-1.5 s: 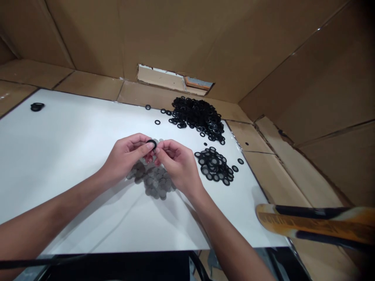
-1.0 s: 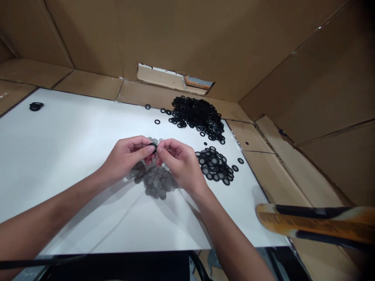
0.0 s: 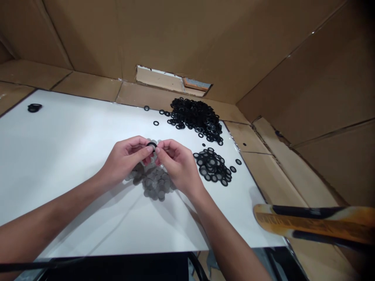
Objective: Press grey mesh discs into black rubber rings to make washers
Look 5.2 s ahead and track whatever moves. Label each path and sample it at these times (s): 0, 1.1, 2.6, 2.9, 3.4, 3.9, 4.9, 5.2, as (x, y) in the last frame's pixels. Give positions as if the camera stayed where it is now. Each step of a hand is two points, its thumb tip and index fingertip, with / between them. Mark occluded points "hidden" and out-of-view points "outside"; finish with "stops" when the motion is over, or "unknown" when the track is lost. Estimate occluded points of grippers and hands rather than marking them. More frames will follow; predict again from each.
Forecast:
left hand: (156, 147)/(154, 151) (156, 149)/(153, 155) (156, 148)/(153, 154) (156, 149)/(154, 157) (156, 149)/(155, 157) (156, 149)/(154, 155) (144, 143)/(141, 155) (139, 142)/(138, 150)
right hand: (155, 148)/(157, 153) (153, 150)/(155, 155) (155, 149)/(156, 154) (153, 150)/(155, 156) (153, 149)/(155, 155) (155, 150)/(156, 154) (216, 142)/(220, 141) (196, 133)/(201, 130)

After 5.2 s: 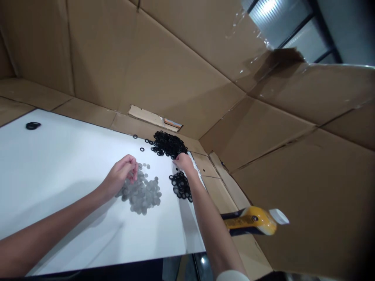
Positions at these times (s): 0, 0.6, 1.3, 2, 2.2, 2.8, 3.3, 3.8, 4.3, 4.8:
black rubber ring: hidden (139, 164) (138, 163) (138, 164) (137, 163) (138, 164) (144, 170) (144, 169) (143, 171) (141, 165)
grey mesh disc: hidden hidden hidden hidden hidden (144, 177) (145, 171) (144, 170) (144, 172) (142, 167)
left hand: (137, 164)/(135, 169) (143, 165)/(142, 169) (143, 163)/(138, 168) (142, 163)/(138, 167) (142, 162)/(138, 166) (142, 164)/(138, 167) (148, 174)/(142, 175) (146, 169)/(143, 170) (147, 171)/(144, 174) (143, 165)/(141, 167)
right hand: (172, 159)/(175, 157) (144, 162)/(141, 165) (143, 173)/(144, 173) (146, 177)/(144, 177) (139, 189)/(138, 185) (146, 179)/(145, 181) (145, 169)/(146, 167) (145, 170)/(147, 171) (147, 168)/(145, 172) (145, 168)/(144, 170)

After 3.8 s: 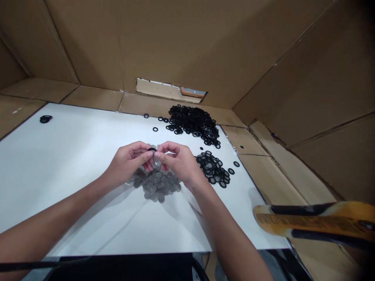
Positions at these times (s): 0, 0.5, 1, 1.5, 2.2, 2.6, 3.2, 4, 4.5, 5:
left hand: (155, 152)/(152, 154) (156, 154)/(154, 159) (150, 147)/(150, 150) (153, 150)/(153, 155) (153, 150)/(154, 155) (154, 149)/(154, 152) (156, 155)/(155, 162) (154, 152)/(154, 157) (156, 156)/(155, 163) (152, 149)/(152, 152)
right hand: (152, 153)/(157, 154) (156, 151)/(155, 155) (153, 150)/(153, 153) (154, 152)/(155, 154) (154, 153)/(155, 156) (153, 150)/(154, 154) (153, 154)/(155, 160) (153, 152)/(155, 156) (155, 160)/(156, 161) (152, 154)/(154, 156)

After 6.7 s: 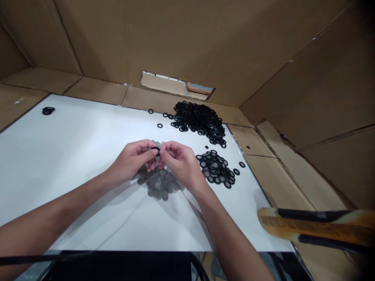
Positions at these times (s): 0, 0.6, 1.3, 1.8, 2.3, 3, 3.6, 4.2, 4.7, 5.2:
left hand: (161, 150)/(159, 156) (160, 148)/(157, 152) (160, 151)/(159, 156) (161, 149)/(158, 155) (162, 150)/(158, 155) (160, 148)/(158, 154) (161, 148)/(157, 153) (161, 148)/(155, 152) (163, 150)/(157, 152) (157, 144)/(155, 144)

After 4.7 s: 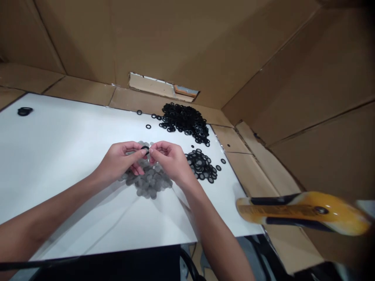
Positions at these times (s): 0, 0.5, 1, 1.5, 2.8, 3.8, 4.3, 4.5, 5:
black rubber ring: hidden hidden hidden (151, 140) (138, 134) (146, 142) (145, 142) (143, 137) (145, 140)
grey mesh disc: hidden hidden hidden hidden (145, 151) (148, 143) (146, 144) (143, 139) (145, 141)
left hand: (151, 150)/(146, 153) (144, 145)/(143, 144) (135, 139)/(135, 139) (141, 143)/(141, 141) (141, 134)/(140, 130) (151, 143)/(147, 143) (150, 144)/(146, 145) (146, 139)/(143, 139) (147, 141)/(145, 140)

